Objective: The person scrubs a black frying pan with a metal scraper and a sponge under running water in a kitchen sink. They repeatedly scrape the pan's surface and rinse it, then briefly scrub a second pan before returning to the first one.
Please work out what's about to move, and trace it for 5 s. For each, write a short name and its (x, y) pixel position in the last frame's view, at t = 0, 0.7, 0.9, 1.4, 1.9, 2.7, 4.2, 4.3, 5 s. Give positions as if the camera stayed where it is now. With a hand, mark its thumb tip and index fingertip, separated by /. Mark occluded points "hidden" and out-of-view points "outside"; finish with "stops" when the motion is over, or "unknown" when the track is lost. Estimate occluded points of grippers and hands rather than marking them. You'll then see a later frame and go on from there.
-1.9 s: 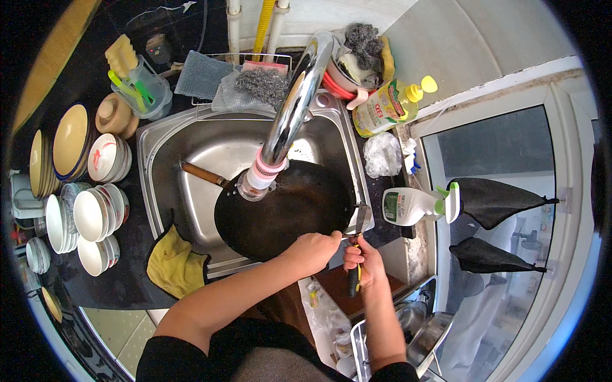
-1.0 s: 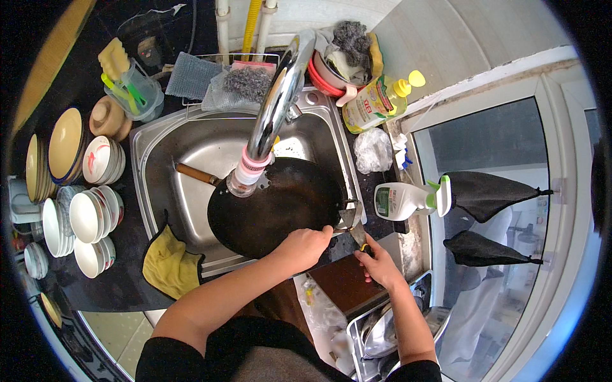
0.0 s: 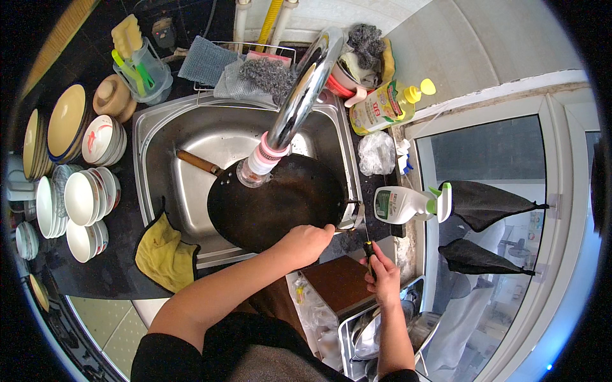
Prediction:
metal scraper with black and yellow handle: (368, 244) (365, 229) (375, 231) (374, 217) (382, 221) (377, 241) (377, 230) (370, 229) (367, 237)
left hand: (317, 242)/(322, 232) (319, 238)/(325, 227) (319, 237)/(326, 227) (323, 230)/(330, 219) (324, 232)/(328, 223) (312, 247)/(317, 240) (311, 247)/(317, 239) (312, 248)/(317, 240) (320, 244)/(312, 240)
right hand: (373, 257)/(374, 243) (374, 240)/(371, 231) (383, 242)/(379, 232) (383, 225)/(378, 218) (392, 240)/(387, 223) (384, 259)/(387, 247) (387, 243)/(389, 233) (385, 242)/(385, 236) (378, 256)/(380, 243)

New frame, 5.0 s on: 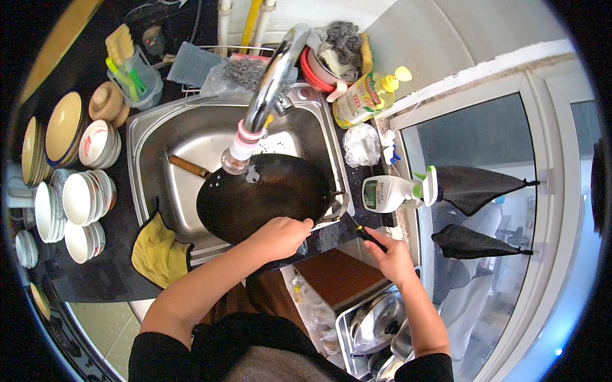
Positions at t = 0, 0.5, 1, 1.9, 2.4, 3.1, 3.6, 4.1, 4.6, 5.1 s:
black wok with wooden handle: (265, 199) (274, 199) (302, 218) (295, 228) (284, 239) (268, 227) (280, 240) (293, 231) (284, 205) (277, 223)
metal scraper with black and yellow handle: (356, 226) (357, 245) (366, 231) (381, 147) (360, 132) (364, 136) (357, 163) (363, 168) (336, 224) (329, 222)
left hand: (309, 235)/(301, 232) (303, 235)/(291, 232) (284, 223)/(276, 216) (249, 226)/(240, 229) (250, 234)/(242, 230) (248, 202)/(236, 193) (287, 229)/(280, 210) (300, 222)/(285, 215) (278, 178)/(253, 183) (264, 190)/(247, 193)
right hand: (368, 244)/(369, 232) (366, 261)/(368, 249) (367, 253)/(371, 240) (348, 194)/(380, 160) (333, 194)/(359, 143) (332, 187)/(363, 152) (326, 208)/(355, 175) (346, 201)/(367, 176) (338, 261)/(347, 241) (335, 266)/(347, 248)

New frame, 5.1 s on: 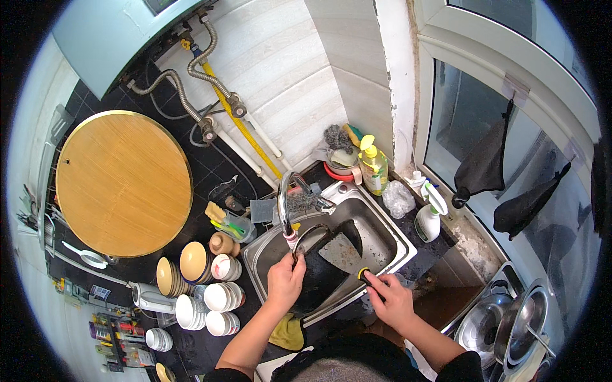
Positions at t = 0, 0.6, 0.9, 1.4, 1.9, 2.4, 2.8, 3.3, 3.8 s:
black wok with wooden handle: (319, 272) (319, 275) (315, 280) (308, 277) (294, 275) (297, 267) stops
metal scraper with black and yellow handle: (351, 263) (355, 261) (350, 257) (349, 237) (315, 235) (299, 215) (303, 209) (291, 204) (283, 210)
left hand: (302, 257)/(299, 262) (301, 262)/(298, 268) (296, 263)/(294, 271) (275, 263)/(278, 272) (263, 254)/(268, 260) (264, 244)/(268, 251) (267, 243)/(269, 253) (269, 243)/(271, 253) (272, 242)/(272, 252)
right hand: (371, 290)/(370, 274) (365, 292)/(369, 270) (358, 285)/(366, 271) (357, 255)/(361, 248) (328, 247)/(333, 239) (310, 219)/(321, 217) (313, 216)/(324, 213) (302, 204)/(313, 199) (293, 208)/(303, 201)

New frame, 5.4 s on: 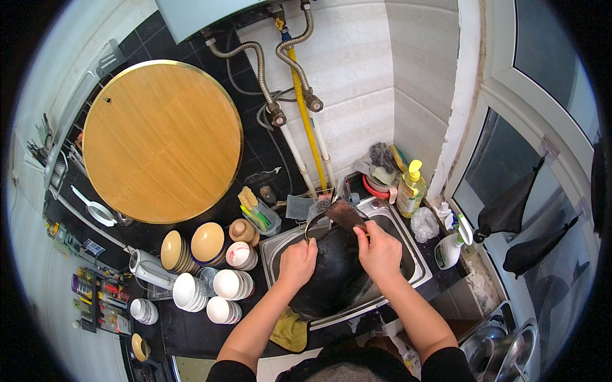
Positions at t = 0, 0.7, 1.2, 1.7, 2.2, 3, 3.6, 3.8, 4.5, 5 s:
black wok with wooden handle: (332, 272) (328, 275) (330, 275) (328, 272) (323, 274) (305, 280) (322, 283) (335, 284) (354, 279) (365, 273)
metal scraper with black and yellow handle: (350, 219) (334, 235) (342, 231) (382, 240) (377, 246) (369, 270) (409, 272) (407, 284) (420, 290) (424, 295)
left hand: (313, 240)/(309, 252) (314, 242)/(310, 253) (312, 244)/(309, 254) (296, 248)/(292, 261) (282, 253)/(278, 266) (248, 261)/(246, 278) (275, 270)/(269, 283) (312, 276)/(304, 282) (394, 284)/(386, 284) (409, 271)/(402, 272)
right hand: (359, 230)/(366, 233) (346, 244)/(356, 249) (347, 243)/(357, 248) (382, 241)/(389, 244) (381, 258)/(379, 249) (379, 281)/(378, 273) (408, 284)/(411, 280) (405, 288)/(404, 286) (417, 295)/(416, 291) (420, 303)/(420, 299)

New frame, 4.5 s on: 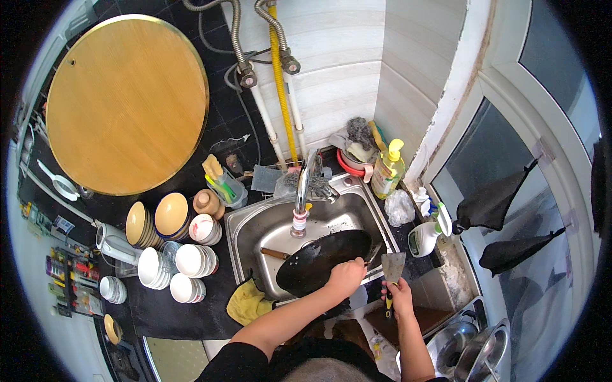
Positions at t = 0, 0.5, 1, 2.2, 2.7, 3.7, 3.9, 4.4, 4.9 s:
black wok with wooden handle: (322, 261) (337, 254) (339, 253) stops
metal scraper with black and yellow handle: (392, 277) (395, 283) (401, 286) (357, 199) (354, 213) (305, 256) (304, 235) (297, 233) (302, 261)
chrome faucet lever: (327, 191) (327, 191) (327, 191) (345, 200) (335, 199) stops
left hand: (365, 269)/(356, 268) (380, 255)/(374, 256) (382, 253)/(378, 256) (299, 236)/(315, 240) (310, 227)/(323, 228) (300, 249)/(298, 243) (301, 250)/(295, 238) (295, 250)/(291, 246) (304, 267)/(305, 269)
right hand: (389, 282)/(388, 277) (391, 291)/(391, 286) (397, 295)/(396, 291) (346, 194)/(351, 197) (344, 217)/(350, 214) (308, 242)/(304, 239) (309, 236)/(302, 234) (296, 237)/(293, 238) (309, 256)/(308, 256)

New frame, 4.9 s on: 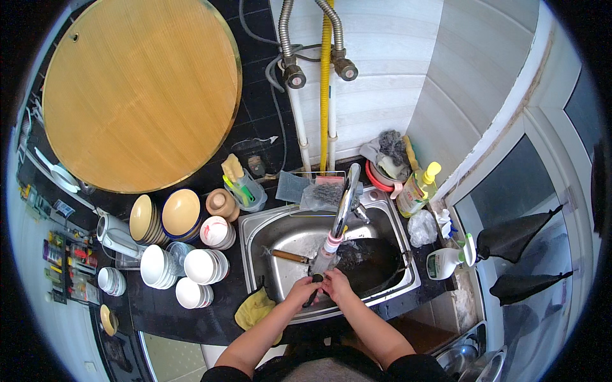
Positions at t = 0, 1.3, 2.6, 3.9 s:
metal scraper with black and yellow handle: (318, 274) (331, 262) (298, 271) (268, 283)
left hand: (320, 281)/(321, 283) (322, 279)/(318, 269) (292, 281)/(289, 282) (265, 294)/(262, 292)
right hand: (325, 269)/(324, 269) (326, 265)/(322, 270) (329, 257)/(322, 258) (301, 252)/(298, 251)

